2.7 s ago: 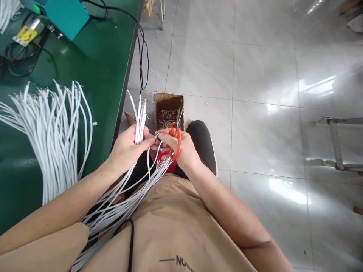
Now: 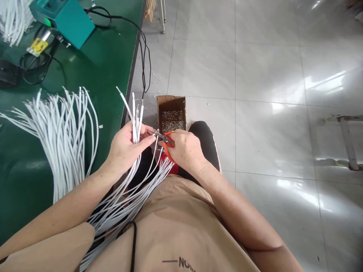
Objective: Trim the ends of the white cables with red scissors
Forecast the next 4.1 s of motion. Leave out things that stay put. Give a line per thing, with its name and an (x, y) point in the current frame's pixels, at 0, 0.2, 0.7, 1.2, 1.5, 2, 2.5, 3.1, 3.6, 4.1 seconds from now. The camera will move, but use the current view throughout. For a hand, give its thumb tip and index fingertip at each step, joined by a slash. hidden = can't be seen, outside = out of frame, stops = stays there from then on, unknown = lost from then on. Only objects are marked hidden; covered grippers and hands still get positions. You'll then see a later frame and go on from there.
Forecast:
red-handled scissors: (166, 141) (166, 141) (165, 142) (174, 136) (172, 136) (175, 135) (172, 135) (166, 139) (174, 133) (181, 124)
right hand: (163, 141)/(170, 145) (164, 141)/(170, 144) (161, 142)/(169, 147) (160, 133)/(159, 132) (158, 134)/(157, 134) (161, 129)/(164, 137) (156, 133)/(156, 135) (166, 138)/(169, 142) (161, 129)/(163, 136) (169, 115)/(168, 116)

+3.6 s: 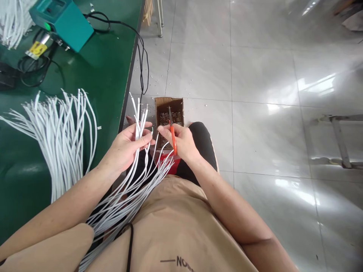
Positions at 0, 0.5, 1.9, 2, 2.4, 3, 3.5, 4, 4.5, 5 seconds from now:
red-handled scissors: (172, 134) (178, 124) (161, 135) (161, 136) (162, 135) (169, 129) (167, 130) (152, 124) (167, 131) (160, 136)
left hand: (154, 135)/(152, 125) (152, 133)/(150, 126) (151, 134)/(141, 129) (151, 133)/(141, 129) (150, 132)/(141, 129) (152, 134)/(143, 133) (156, 138)/(143, 132) (156, 139)/(152, 130) (152, 133)/(140, 130) (152, 134)/(142, 131)
right hand: (159, 130)/(161, 137) (167, 116)/(166, 117) (159, 137)/(166, 140) (158, 138)/(165, 142) (160, 136)/(164, 141) (152, 126)/(151, 128) (153, 128)/(154, 130) (148, 123)/(150, 127) (157, 127)/(162, 135) (161, 136)/(166, 141)

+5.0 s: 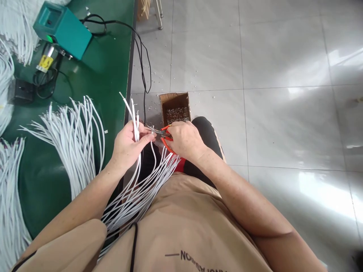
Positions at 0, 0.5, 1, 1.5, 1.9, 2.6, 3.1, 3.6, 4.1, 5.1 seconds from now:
red-handled scissors: (164, 135) (165, 137) (173, 129) (172, 129) (173, 128) (167, 124) (174, 124) (165, 135) (165, 137) (173, 127)
left hand: (155, 135)/(144, 132) (154, 133)/(146, 133) (156, 135)/(145, 133) (156, 135)/(145, 135) (158, 136)/(148, 134) (155, 132)/(159, 133) (153, 132)/(142, 132) (153, 132)/(142, 132) (153, 134)/(142, 133) (157, 136)/(144, 137)
right hand: (165, 136)/(171, 140) (163, 138)/(170, 142) (160, 129)/(159, 132) (157, 126)/(157, 131) (161, 126)/(161, 130) (153, 121)/(154, 119) (158, 119)/(161, 128) (164, 136)/(171, 139) (163, 138)/(171, 142) (159, 125)/(160, 127)

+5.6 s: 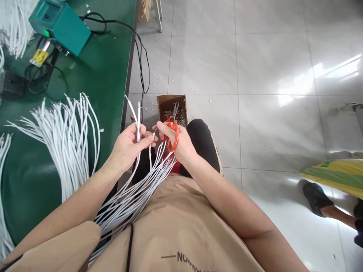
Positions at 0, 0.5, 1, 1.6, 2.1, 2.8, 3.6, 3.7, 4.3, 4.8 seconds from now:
red-handled scissors: (173, 131) (167, 137) (166, 139) (179, 125) (160, 129) (163, 134) (171, 129) (171, 129) (177, 121) (163, 127)
left hand: (155, 137)/(145, 133) (155, 136)/(152, 122) (155, 136)/(150, 122) (150, 130)/(153, 128) (151, 131)/(142, 132) (151, 133)/(149, 129) (153, 136)/(151, 131) (153, 135)/(151, 130) (156, 135)/(155, 125) (155, 136)/(149, 128)
right hand: (157, 122)/(161, 135) (169, 136)/(171, 140) (168, 139)/(172, 145) (168, 117)/(166, 115) (149, 123)/(152, 131) (161, 135)/(168, 138) (154, 128)/(153, 128) (154, 128)/(154, 129) (164, 115)/(162, 115) (144, 125)/(150, 131)

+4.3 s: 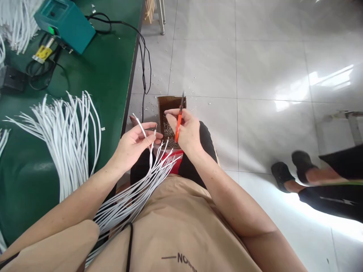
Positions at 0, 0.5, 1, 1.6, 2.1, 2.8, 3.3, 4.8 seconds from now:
red-handled scissors: (179, 122) (165, 127) (168, 136) (166, 139) (165, 139) (172, 133) (183, 127) (173, 141)
small bunch of white cables: (137, 191) (136, 191) (137, 191) (136, 191) (137, 191) (137, 190) (137, 192) (133, 212)
left hand: (158, 135)/(157, 125) (157, 136)/(151, 128) (158, 137)/(157, 133) (157, 138)/(156, 134) (156, 138)/(155, 135) (157, 137)/(154, 127) (157, 138)/(158, 126) (162, 144)/(161, 138)
right hand: (166, 115)/(164, 116) (147, 124)/(152, 131) (166, 136)/(172, 141) (167, 139)/(171, 143) (164, 140)/(170, 144) (157, 132)/(156, 135) (169, 120)/(167, 124) (176, 143)/(178, 145)

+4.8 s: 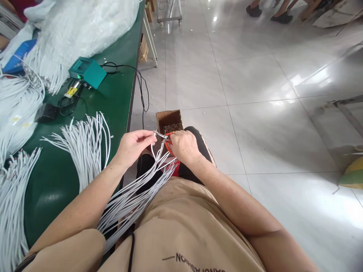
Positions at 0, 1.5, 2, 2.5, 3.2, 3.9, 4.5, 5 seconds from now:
red-handled scissors: (167, 139) (140, 155) (144, 188) (146, 192) (145, 192) (143, 194) (143, 193) (145, 191)
small bunch of white cables: (137, 193) (123, 202) (119, 214) (120, 215) (121, 215) (116, 220) (116, 218) (120, 215)
large bundle of white cables: (87, 151) (87, 151) (91, 168) (90, 172) (94, 167) (59, 179) (46, 147) (80, 163)
left hand: (157, 137)/(156, 135) (99, 150)/(100, 140) (97, 152)/(84, 149) (67, 160)/(43, 158) (117, 166)/(102, 167) (63, 176)/(62, 166) (40, 120)/(46, 107) (109, 122)/(99, 121)
right hand: (170, 140)/(172, 143) (140, 156)/(131, 147) (147, 186)/(145, 187) (150, 190)/(150, 191) (150, 191)/(150, 191) (149, 194)/(148, 192) (147, 192)/(147, 192) (149, 191)/(148, 189)

